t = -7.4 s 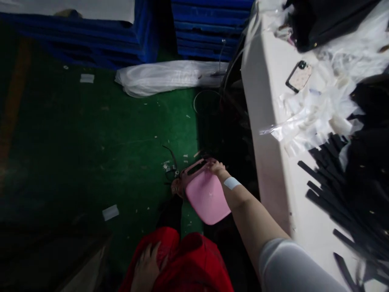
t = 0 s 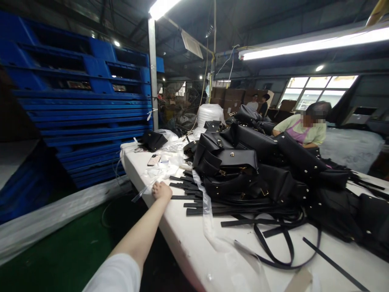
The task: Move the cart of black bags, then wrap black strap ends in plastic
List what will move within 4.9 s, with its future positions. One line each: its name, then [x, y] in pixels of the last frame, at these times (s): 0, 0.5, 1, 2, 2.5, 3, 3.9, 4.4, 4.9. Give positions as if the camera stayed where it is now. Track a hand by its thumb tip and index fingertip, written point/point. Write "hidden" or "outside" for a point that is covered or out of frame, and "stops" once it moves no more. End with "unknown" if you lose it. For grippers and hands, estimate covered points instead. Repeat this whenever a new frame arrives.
long translucent plastic strip: [216, 243] [217, 243] [223, 281] outside outside outside outside outside outside
left hand: [170, 186]/[166, 185] [158, 194]/[154, 195] outside outside unknown

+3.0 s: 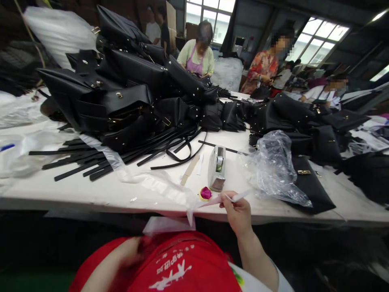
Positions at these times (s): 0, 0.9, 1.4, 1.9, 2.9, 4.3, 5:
long translucent plastic strip: [176, 217] [170, 193] [160, 235] [186, 211] [184, 213] [174, 212] [180, 216]
left hand: [146, 239]/[142, 242] [162, 216]/[169, 223] [155, 243]/[155, 251] [144, 233]/[144, 249] [158, 231]/[168, 231] [167, 218]/[177, 216] [174, 217]/[176, 228]
right hand: [223, 197]/[220, 200] [183, 203]/[184, 204] unknown

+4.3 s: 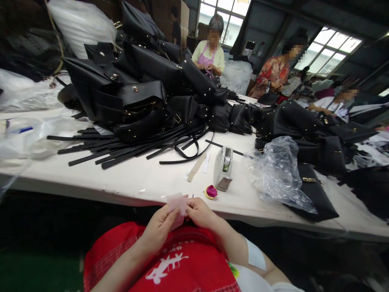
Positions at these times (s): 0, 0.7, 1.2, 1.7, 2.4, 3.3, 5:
long translucent plastic strip: [179, 206] [183, 210] [183, 212] [176, 205] [171, 212] [175, 205] [131, 207]
long black strap: [187, 156] [187, 156] [187, 156] [187, 156] [187, 156] [187, 156] [176, 155]
left hand: [179, 208]/[187, 208] [185, 209]/[185, 220] [187, 216]/[189, 223] [165, 202]/[176, 203] [166, 207]/[165, 216] [179, 202]/[178, 206] [126, 213]/[133, 205]
right hand: [179, 210]/[181, 219] [202, 203]/[200, 198] [186, 209]/[192, 209] [192, 195]/[198, 198] [182, 205]/[189, 205] [177, 198]/[179, 197] [164, 175]/[169, 173]

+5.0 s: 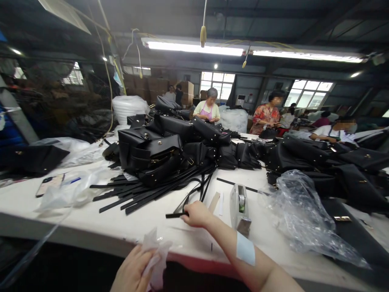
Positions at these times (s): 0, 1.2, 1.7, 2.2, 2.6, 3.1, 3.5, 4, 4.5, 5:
long translucent plastic strip: [156, 255] hidden [174, 287] [169, 276] [174, 279] [175, 282] [176, 282] [176, 284] [183, 284] [180, 289]
long black strap: [193, 196] [196, 186] [176, 212] [180, 203] [196, 203] [202, 202] [203, 202] [199, 204] [194, 198] [197, 205]
right hand: [184, 218]/[187, 216] [217, 154]/[221, 155] [165, 244]/[163, 258] [175, 225]/[174, 232] [202, 190]/[199, 196] [211, 185]/[209, 189] [212, 184]/[209, 189] [203, 189]/[202, 196] [189, 208]/[185, 214] [191, 226]/[185, 234]

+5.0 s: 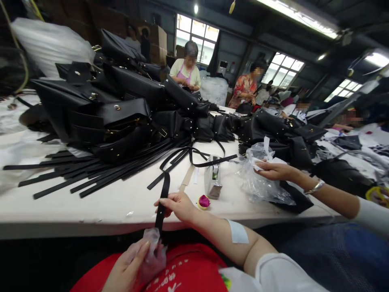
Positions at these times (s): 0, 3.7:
long black strap: [167, 178] [183, 153]
right hand: [160, 200]/[155, 207] [192, 187]/[189, 183]

